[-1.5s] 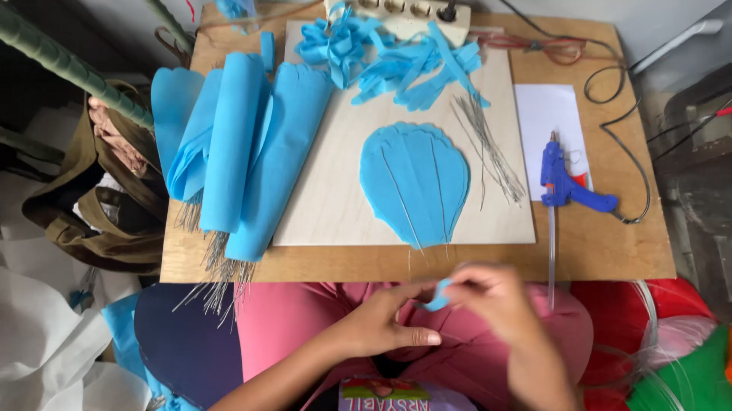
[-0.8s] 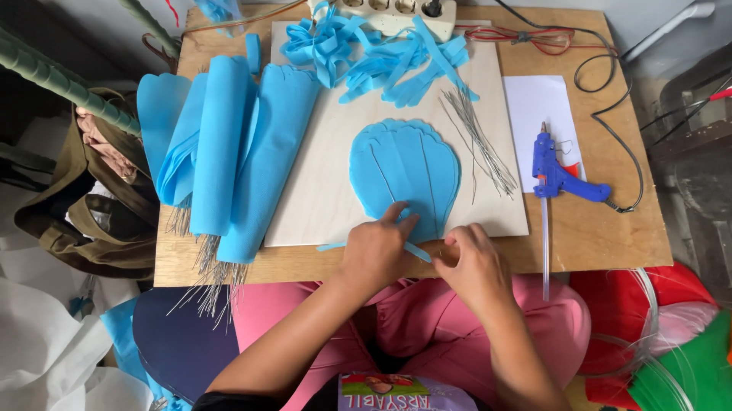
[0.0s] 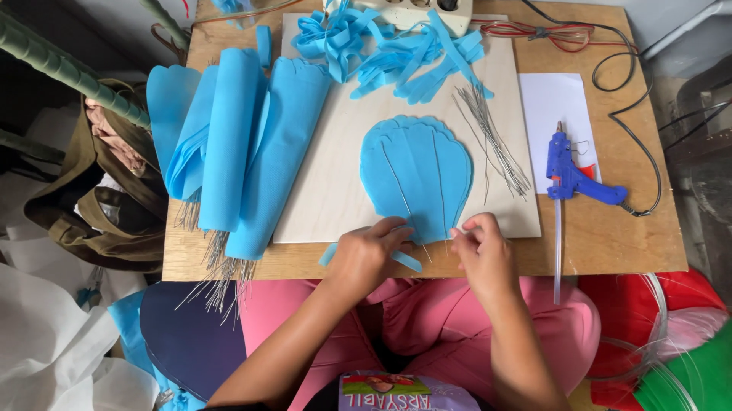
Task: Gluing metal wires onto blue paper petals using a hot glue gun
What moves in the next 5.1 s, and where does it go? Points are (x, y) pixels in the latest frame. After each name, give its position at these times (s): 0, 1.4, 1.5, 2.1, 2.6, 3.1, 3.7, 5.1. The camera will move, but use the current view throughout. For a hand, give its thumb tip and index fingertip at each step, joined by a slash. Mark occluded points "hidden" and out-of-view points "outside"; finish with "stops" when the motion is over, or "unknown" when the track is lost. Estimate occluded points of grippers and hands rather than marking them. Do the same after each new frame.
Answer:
narrow blue paper strip: (400, 258) (408, 241) (409, 240) (343, 237) (340, 212) (203, 75) (260, 235) (312, 220)
single blue paper petal: (417, 179) (410, 173) (411, 173) (446, 149) (519, 146) (495, 149) (407, 166) (402, 165)
stack of blue paper petals: (412, 175) (412, 175) (412, 175) (412, 175) (407, 163) (254, 53) (237, 153) (240, 157)
thin metal wire: (404, 200) (396, 175) (396, 175) (463, 168) (544, 159) (515, 161) (406, 168) (399, 166)
thin metal wire: (441, 188) (424, 175) (425, 176) (475, 158) (558, 149) (532, 156) (423, 168) (422, 154)
left hand: (403, 248)/(407, 232) (401, 224)/(413, 222) (400, 223)/(414, 223) (405, 233)/(425, 213) (403, 211)/(404, 200) (192, 70)/(154, 19) (273, 231)/(247, 197) (380, 225)/(371, 183)
right hand: (454, 236)/(465, 232) (448, 214)/(445, 211) (436, 214)/(437, 206) (489, 199)/(493, 191) (565, 214)/(572, 209) (543, 206)/(546, 198) (426, 206)/(428, 204) (406, 188)/(413, 187)

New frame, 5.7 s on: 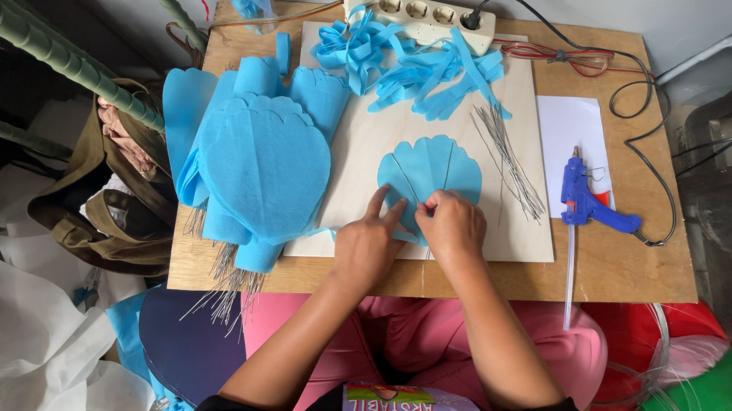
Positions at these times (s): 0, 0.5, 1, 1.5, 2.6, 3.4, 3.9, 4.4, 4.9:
narrow blue paper strip: (329, 231) (332, 237) (331, 239) (331, 236) (334, 239) (343, 228) (405, 265) (411, 272) (403, 260)
thin metal wire: (413, 193) (420, 203) (420, 203) (423, 203) (410, 203) (417, 196) stops
thin metal wire: (447, 174) (446, 181) (462, 187) (472, 188) stops
left hand: (400, 239)/(399, 202) (396, 238)/(415, 199) (396, 242)/(412, 201) (392, 228)/(395, 193) (395, 224)/(400, 196) (399, 216)/(406, 187) (413, 232)/(451, 240) (407, 220)/(443, 231) (398, 191)/(430, 207)
right hand: (421, 209)/(430, 214) (439, 207)/(449, 211) (470, 203)/(473, 205) (441, 268)/(455, 268) (421, 264)/(439, 266) (457, 246)/(467, 249) (444, 276)/(437, 271) (417, 314)/(405, 329) (407, 319)/(393, 333)

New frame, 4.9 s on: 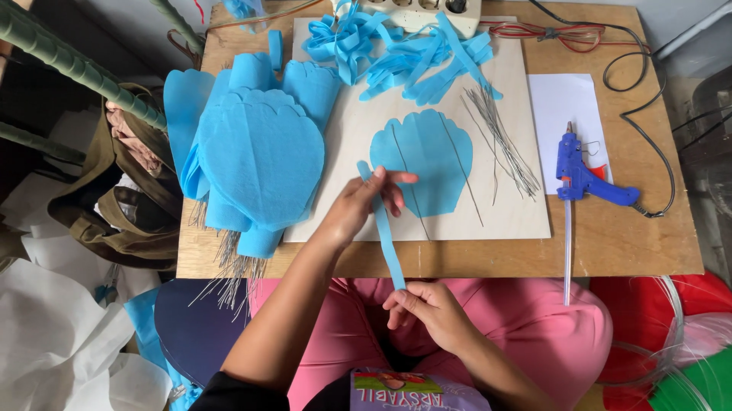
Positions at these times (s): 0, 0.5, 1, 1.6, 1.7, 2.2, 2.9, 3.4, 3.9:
narrow blue paper strip: (383, 228) (374, 216) (387, 219) stops
blue hot glue gun: (575, 172) (575, 172) (575, 172) (578, 166) (588, 163) outside (636, 96) (606, 143) (572, 175)
left hand: (380, 166)/(414, 183) (379, 188)/(368, 171) (347, 179)/(339, 138) (380, 191)/(379, 169) (380, 192)/(380, 168) (384, 193)/(385, 177) (385, 190)/(383, 171) (405, 187)/(408, 171) (572, 259)/(573, 256)
right hand: (399, 294)/(387, 308) (521, 241)/(513, 235) (626, 224)/(635, 204) (608, 180)/(597, 154) (614, 180)/(604, 154) outside (609, 122)/(595, 106) (571, 144)/(570, 142) (558, 155)/(571, 147)

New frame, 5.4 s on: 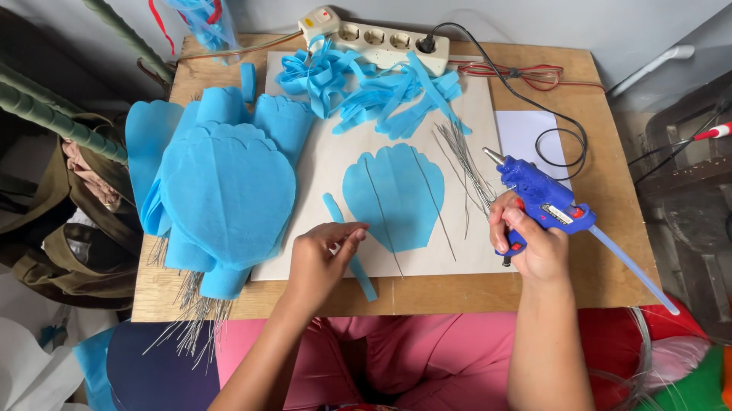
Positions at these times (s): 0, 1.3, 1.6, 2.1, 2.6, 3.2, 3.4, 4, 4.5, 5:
blue hot glue gun: (542, 199) (541, 199) (543, 202) (538, 202) (437, 162) (409, 151) stops
left hand: (362, 231)/(365, 229) (345, 217)/(349, 217) (345, 218)/(349, 218) (344, 218)/(348, 218) (354, 212)/(352, 188) (363, 214)/(358, 187) stops
right hand: (512, 209)/(510, 218) (519, 209)/(510, 218) (521, 212)/(514, 224) (516, 213)/(509, 225) (430, 176)/(434, 184) (403, 170)/(409, 177) (395, 170)/(405, 185) (402, 169)/(407, 172) stops

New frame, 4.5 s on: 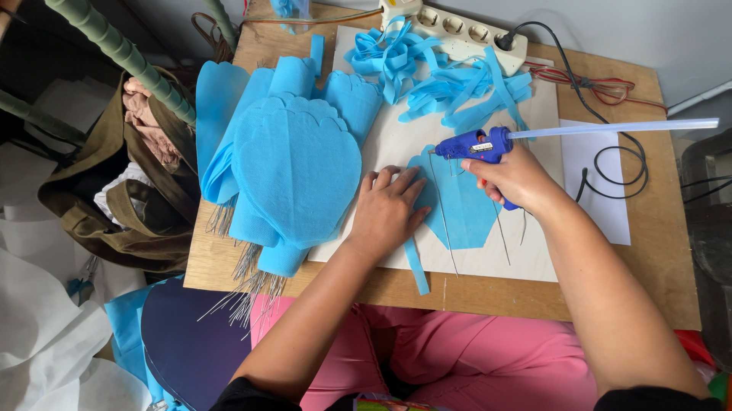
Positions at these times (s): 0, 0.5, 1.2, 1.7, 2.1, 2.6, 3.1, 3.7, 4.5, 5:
left hand: (425, 210)/(423, 182) (424, 209)/(422, 181) (424, 210)/(423, 182) (426, 210)/(423, 181) (425, 210)/(424, 181) (433, 217)/(437, 189) (435, 219)/(436, 190) (432, 220)/(439, 196) stops

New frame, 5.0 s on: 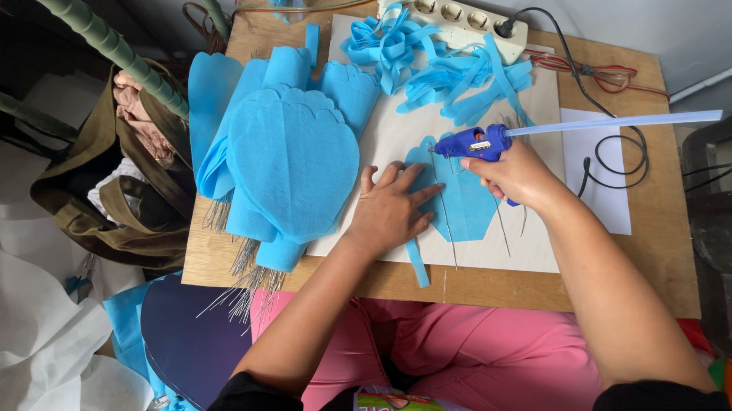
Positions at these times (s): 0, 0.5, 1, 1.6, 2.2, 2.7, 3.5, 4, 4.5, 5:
blue hot glue gun: (477, 145) (478, 149) (477, 149) (479, 150) (483, 152) (487, 157) (488, 163) (484, 168) (488, 170) (491, 174)
right hand: (470, 162)/(480, 175) (471, 168)/(483, 186) (468, 169)/(482, 189) (468, 170)/(484, 190) (477, 171)/(485, 183) (482, 176)/(487, 185) (476, 183)/(489, 200) (476, 189)/(487, 200) (482, 190)/(489, 198) (483, 194)/(492, 206)

